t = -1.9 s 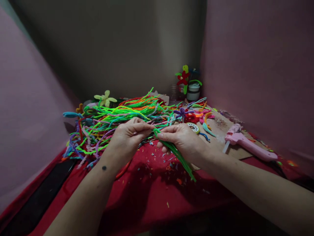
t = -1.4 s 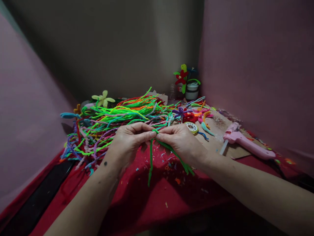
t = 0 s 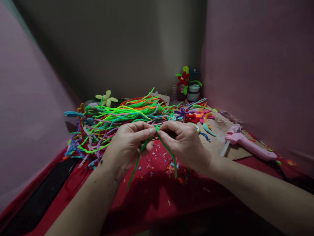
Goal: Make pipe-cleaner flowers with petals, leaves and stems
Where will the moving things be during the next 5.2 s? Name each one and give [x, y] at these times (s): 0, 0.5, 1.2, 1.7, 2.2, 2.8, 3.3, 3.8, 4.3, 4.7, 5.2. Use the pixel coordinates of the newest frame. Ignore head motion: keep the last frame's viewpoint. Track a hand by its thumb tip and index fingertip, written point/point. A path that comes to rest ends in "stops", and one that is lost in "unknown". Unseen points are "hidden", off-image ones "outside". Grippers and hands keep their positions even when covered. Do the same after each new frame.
green pipe-cleaner bundle (leaf): [159, 136] [156, 141] [151, 141] [161, 139] [163, 138] [164, 134] [162, 133] [155, 134] [165, 135] [187, 149] [182, 147]
left hand: [158, 130]/[155, 133] [159, 133]/[155, 134] [157, 135]/[155, 132] [156, 134]/[155, 132] [156, 133]/[153, 126] [160, 135]/[164, 128] [156, 136]/[165, 128] [157, 137]/[162, 130] [168, 135]/[165, 141] [166, 139]/[167, 143] [169, 140]/[168, 145]
right hand: [160, 132]/[157, 135] [156, 133]/[153, 134] [158, 133]/[158, 137] [159, 135]/[156, 139] [159, 131]/[161, 133] [161, 133]/[163, 132] [167, 126]/[167, 129] [159, 138]/[158, 129] [166, 137]/[169, 129] [172, 143]/[172, 136] [171, 139]/[174, 139]

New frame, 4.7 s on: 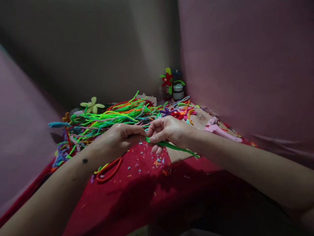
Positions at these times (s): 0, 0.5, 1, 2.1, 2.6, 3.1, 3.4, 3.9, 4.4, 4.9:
green pipe-cleaner bundle (leaf): [164, 144] [162, 144] [158, 147] [166, 148] [158, 145] [159, 148] [154, 145] [152, 147] [153, 123] [143, 125]
left hand: [146, 138]/[148, 142] [149, 139]/[150, 143] [150, 140]/[140, 149] [149, 141]/[152, 144] [131, 142]/[136, 149] [142, 142]/[143, 149] [149, 144]/[148, 150] [150, 145]/[150, 153] [144, 125]/[145, 128] [148, 124]/[141, 131]
right hand: [150, 141]/[150, 135] [152, 138]/[153, 137] [152, 136]/[154, 137] [156, 143]/[159, 140] [168, 149]/[173, 154] [170, 158]/[178, 166] [155, 150]/[161, 154] [156, 149]/[165, 146] [156, 126]/[156, 129] [147, 134]/[151, 134]

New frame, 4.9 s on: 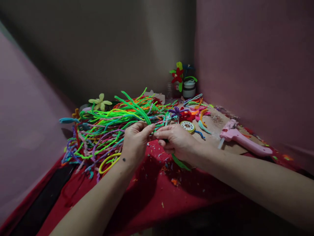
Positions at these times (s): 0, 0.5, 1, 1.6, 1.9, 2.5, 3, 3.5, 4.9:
green pipe-cleaner bundle (leaf): [151, 127] [151, 132] [149, 137] [152, 136] [150, 133] [156, 134] [156, 135] [155, 137] [149, 137]
left hand: [157, 127]/[149, 134] [152, 127]/[145, 137] [147, 128]/[142, 136] [154, 130]/[147, 139] [152, 128]/[145, 136] [157, 135]/[159, 135] [151, 135]/[158, 132] [153, 140]/[156, 141] [152, 139]/[151, 143]
right hand: [155, 137]/[159, 138] [152, 138]/[158, 144] [159, 158]/[158, 164] [153, 141]/[151, 144] [153, 136]/[155, 138] [160, 136]/[160, 136] [159, 136]/[160, 137] [159, 139]/[162, 142] [158, 142]/[155, 147]

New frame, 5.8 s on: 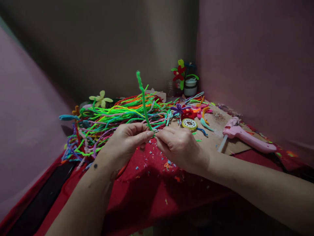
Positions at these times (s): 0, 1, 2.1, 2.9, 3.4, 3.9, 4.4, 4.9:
green pipe-cleaner bundle (leaf): [152, 132] [156, 141] [159, 141] [160, 147] [151, 137] [151, 135] stops
left hand: [156, 134]/[149, 141] [155, 136]/[154, 141] [147, 128]/[147, 133] [149, 125]/[150, 125] [140, 120]/[141, 125] [144, 120]/[143, 123] [152, 125]/[141, 134] [153, 126]/[144, 133]
right hand: [158, 138]/[159, 144] [158, 129]/[152, 131] [150, 134]/[152, 141] [148, 136]/[147, 140] [153, 144]/[150, 150] [154, 145]/[152, 150] [155, 144]/[154, 149] [156, 143]/[156, 148]

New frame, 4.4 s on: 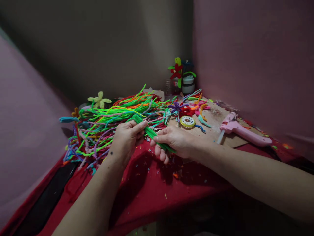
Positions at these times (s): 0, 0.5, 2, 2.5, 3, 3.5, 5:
green pipe-cleaner bundle (leaf): [151, 132] [150, 132] [149, 128] [151, 126] [159, 137] [157, 126] [161, 133]
left hand: [150, 123]/[139, 132] [151, 124]/[142, 131] [157, 127]/[149, 135] [149, 127]/[148, 118] [158, 140]/[160, 139] [152, 132]/[154, 133] [159, 137]/[162, 140]
right hand: [154, 142]/[153, 146] [155, 141]/[154, 145] [157, 137]/[157, 141] [160, 136]/[163, 140] [162, 141]/[166, 144] [161, 114]/[163, 126] [161, 128]/[163, 132]

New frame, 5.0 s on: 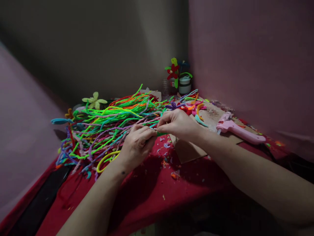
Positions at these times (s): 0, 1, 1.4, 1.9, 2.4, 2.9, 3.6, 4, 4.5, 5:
green pipe-cleaner bundle (leaf): [158, 134] [156, 135] [163, 143] [137, 118] [141, 120] [141, 130] [141, 131] [142, 123] [140, 129] [144, 129]
left hand: [156, 137]/[159, 140] [152, 138]/[153, 144] [149, 138]/[153, 143] [154, 129]/[150, 134] [153, 128]/[150, 131] [141, 124]/[137, 131] [134, 121]/[133, 125] [155, 130]/[150, 137] [147, 127]/[143, 133] [140, 122]/[138, 125]
right hand: [158, 129]/[159, 132] [159, 133]/[158, 137] [157, 140]/[159, 144] [157, 131]/[157, 139] [154, 135]/[159, 141] [154, 141]/[158, 146] [154, 142]/[158, 147] [157, 137]/[159, 143] [155, 139]/[159, 144] [155, 139]/[158, 145]

